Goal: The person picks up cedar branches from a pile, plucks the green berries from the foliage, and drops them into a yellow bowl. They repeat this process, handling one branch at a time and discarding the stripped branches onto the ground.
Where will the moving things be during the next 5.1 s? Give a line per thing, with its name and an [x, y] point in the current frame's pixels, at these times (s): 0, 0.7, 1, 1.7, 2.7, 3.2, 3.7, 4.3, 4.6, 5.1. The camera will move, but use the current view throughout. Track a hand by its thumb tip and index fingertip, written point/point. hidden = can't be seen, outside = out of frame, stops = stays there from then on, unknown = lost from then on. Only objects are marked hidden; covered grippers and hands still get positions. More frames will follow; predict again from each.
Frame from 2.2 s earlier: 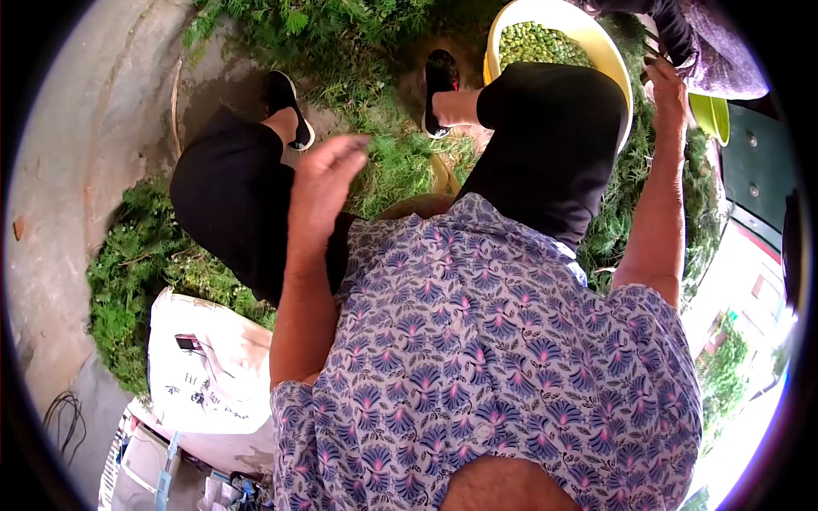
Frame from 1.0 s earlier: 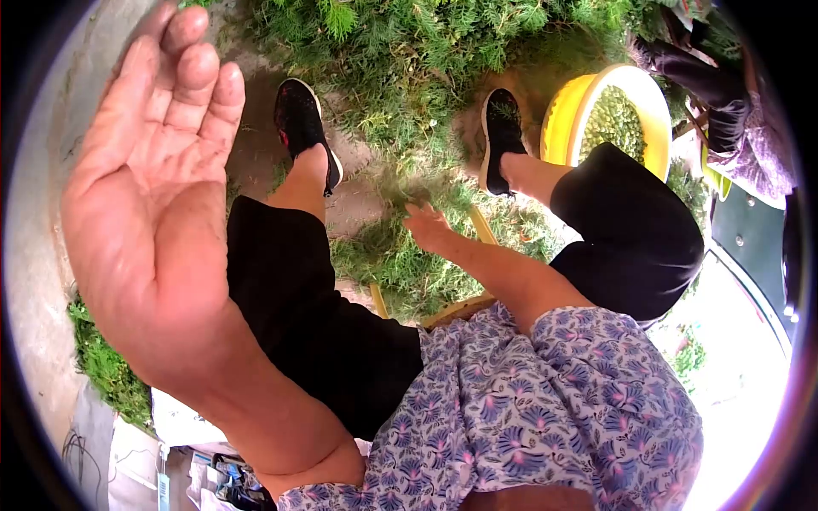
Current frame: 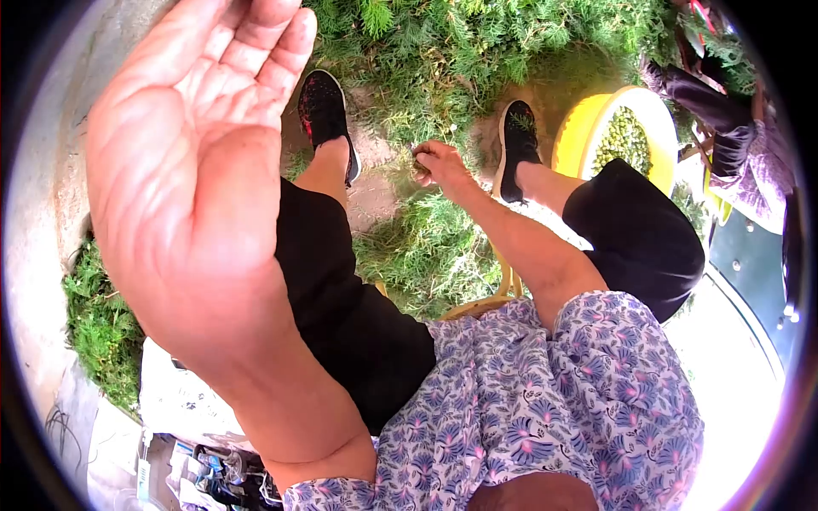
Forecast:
small cedar sprig: [419, 164] [432, 132] [496, 111] hidden hidden hidden hidden hidden hidden hidden
left hand: outside [414, 114]/[407, 91] [480, 127]/[460, 125] [526, 303]/[522, 293] [509, 275]/[509, 267] [503, 268]/[502, 260] [502, 263]/[499, 253] [504, 265]/[501, 258] [502, 260]/[499, 253] [501, 252]/[497, 246]
right hand: [418, 158]/[413, 155] [451, 124]/[439, 114] [511, 113]/[502, 102] [472, 109]/[472, 89] [400, 129]/[398, 105] [418, 131]/[411, 120] [443, 108]/[440, 106] [432, 142]/[436, 137] [437, 121]/[434, 113] [415, 137]/[415, 126]

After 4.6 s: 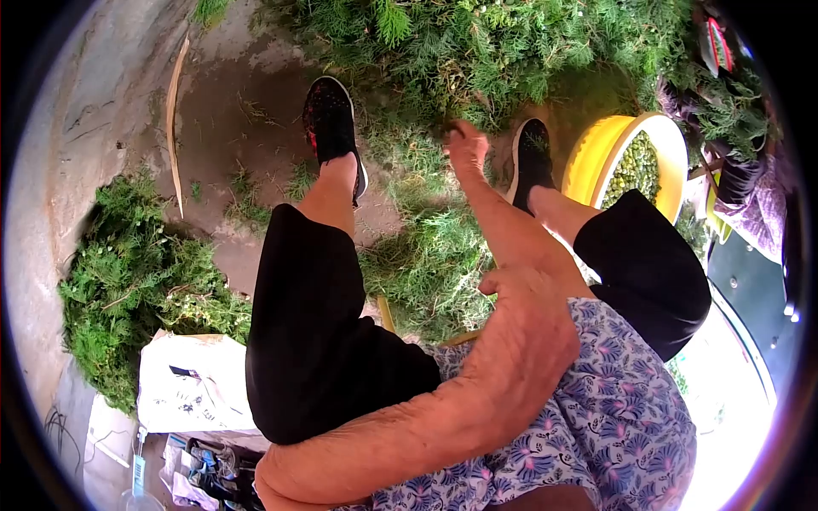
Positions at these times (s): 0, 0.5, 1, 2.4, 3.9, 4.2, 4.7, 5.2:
small cedar sprig with berries: hidden hidden hidden [548, 116] [553, 205] [536, 202] hidden hidden
left hand: [518, 325]/[517, 318] [519, 318]/[516, 313] [523, 323]/[524, 312] [492, 283]/[488, 278] [544, 226]/[571, 186] [509, 209]/[511, 198] [476, 268]/[471, 247] [437, 212]/[435, 182]
right hand: [446, 136]/[443, 127] [422, 151]/[423, 139] [448, 171]/[445, 165] [550, 117]/[541, 114] [570, 198]/[542, 189] [565, 217]/[541, 201] [431, 252]/[424, 248] [472, 152]/[476, 146]

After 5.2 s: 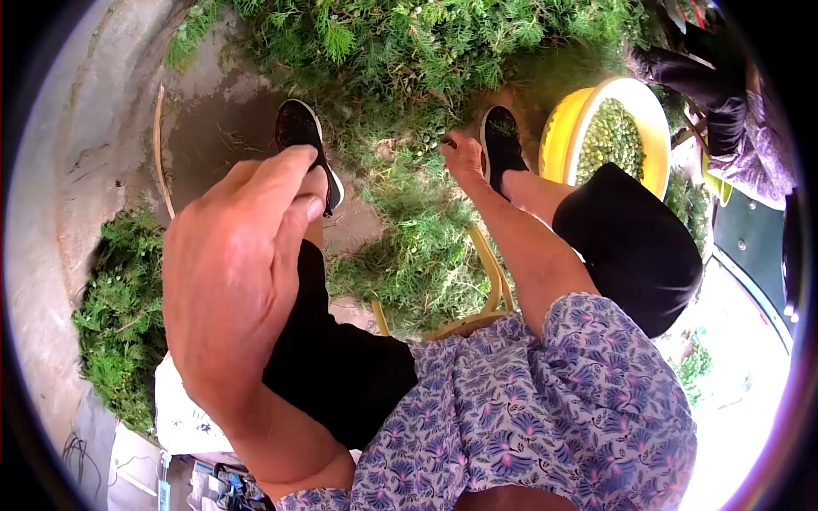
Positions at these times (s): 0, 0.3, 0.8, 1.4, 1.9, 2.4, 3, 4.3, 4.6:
sprig with green berries: hidden hidden [447, 124] [486, 122] [511, 170] hidden hidden hidden hidden
left hand: [311, 198]/[307, 175] [319, 202]/[311, 150] [321, 202]/[319, 153] [463, 167]/[418, 174] [474, 177]/[455, 173] [419, 248]/[414, 235] [370, 225]/[373, 187] [304, 209]/[299, 155] [306, 213]/[302, 157]
right hand: [438, 148]/[441, 142] [424, 145]/[432, 132] [444, 126]/[443, 118] [509, 116]/[495, 89] [538, 180]/[518, 141] [642, 134]/[637, 114] [424, 237]/[414, 239] [412, 165]/[420, 157] [433, 171]/[431, 170]

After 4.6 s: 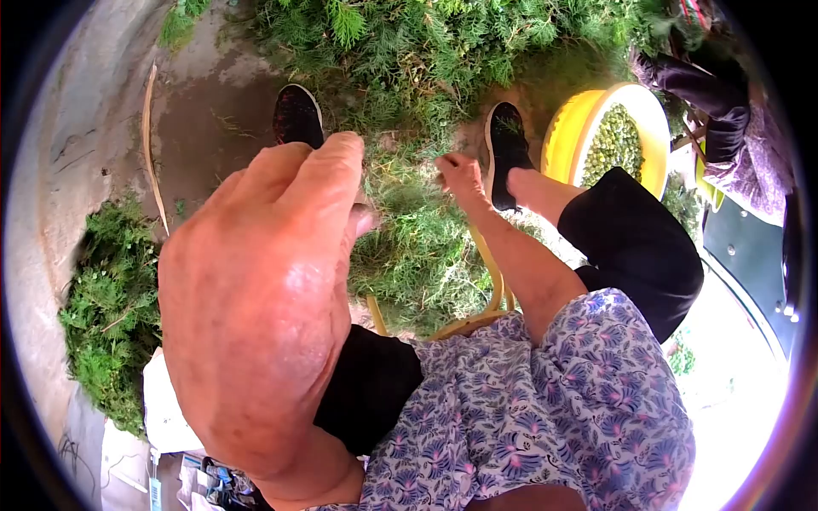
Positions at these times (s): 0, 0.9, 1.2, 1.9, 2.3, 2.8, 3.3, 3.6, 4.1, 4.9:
left hand: [342, 217]/[339, 148] [351, 203]/[351, 142] [353, 202]/[350, 136] [351, 203]/[347, 138] [283, 207]/[285, 130] [260, 223]/[253, 150] [254, 232]/[249, 159] [255, 233]/[243, 166] [257, 233]/[249, 168] [268, 220]/[262, 158]
right hand: [438, 164]/[436, 163] [502, 113]/[501, 100] [592, 103]/[611, 101] [430, 161]/[427, 158] [384, 173]/[380, 148] [429, 222]/[418, 209] [398, 221]/[387, 216] [371, 183]/[359, 178] [372, 200]/[368, 193] [391, 217]/[388, 212]

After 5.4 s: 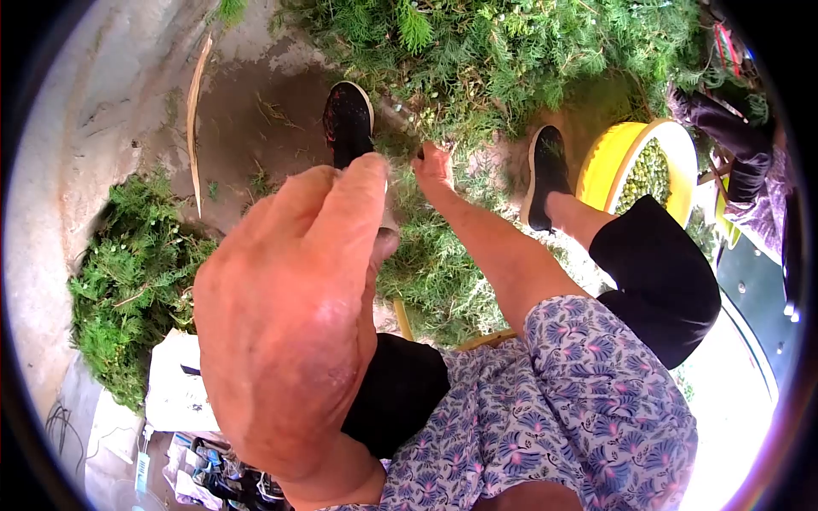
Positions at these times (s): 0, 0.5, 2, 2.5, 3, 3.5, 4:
small cedar sprig with berries: hidden hidden hidden [518, 373] [566, 383] hidden hidden
left hand: [371, 238]/[365, 168] [367, 245]/[360, 173] [483, 288]/[475, 261] [506, 394]/[511, 381] [541, 414]/[556, 410] [516, 392]/[521, 379] [243, 185]/[258, 135]
right hand: [416, 160]/[422, 155] [421, 153]/[430, 151] [471, 271]/[467, 263] [530, 364]/[528, 355] [602, 344]/[574, 353] [754, 310]/[758, 288] [564, 165]/[555, 147]

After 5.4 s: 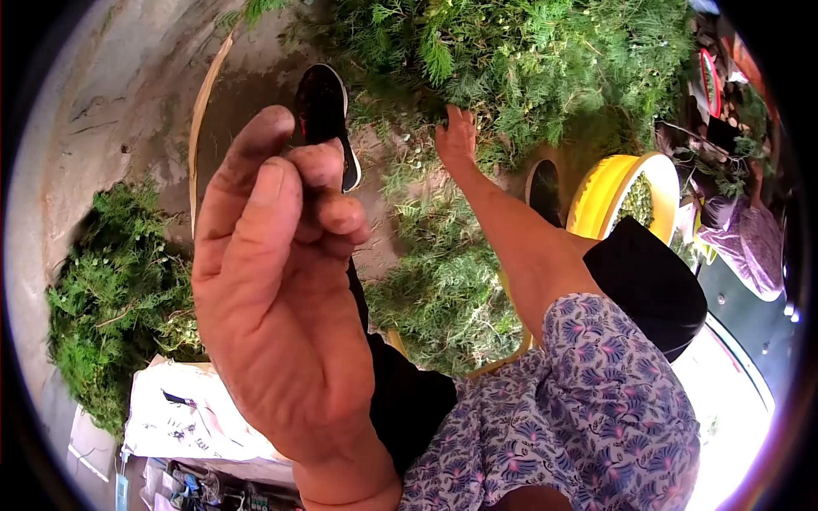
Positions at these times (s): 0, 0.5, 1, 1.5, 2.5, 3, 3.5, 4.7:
handful of cedar foliage and berries: hidden hidden hidden hidden [442, 93] [589, 361] [563, 478] [542, 442]
left hand: [261, 178]/[275, 122] [267, 168]/[288, 114] [272, 164]/[293, 112] [277, 169]/[291, 116] [285, 142]/[302, 97] [572, 385]/[605, 269] [542, 477]/[594, 442] [521, 444]/[570, 426]
right hand: [440, 130]/[446, 112] [422, 134]/[421, 110] [425, 161]/[429, 125] [406, 160]/[403, 118] [429, 105]/[431, 92] [610, 357]/[626, 315] [594, 499]/[598, 483] [566, 376]/[580, 350]

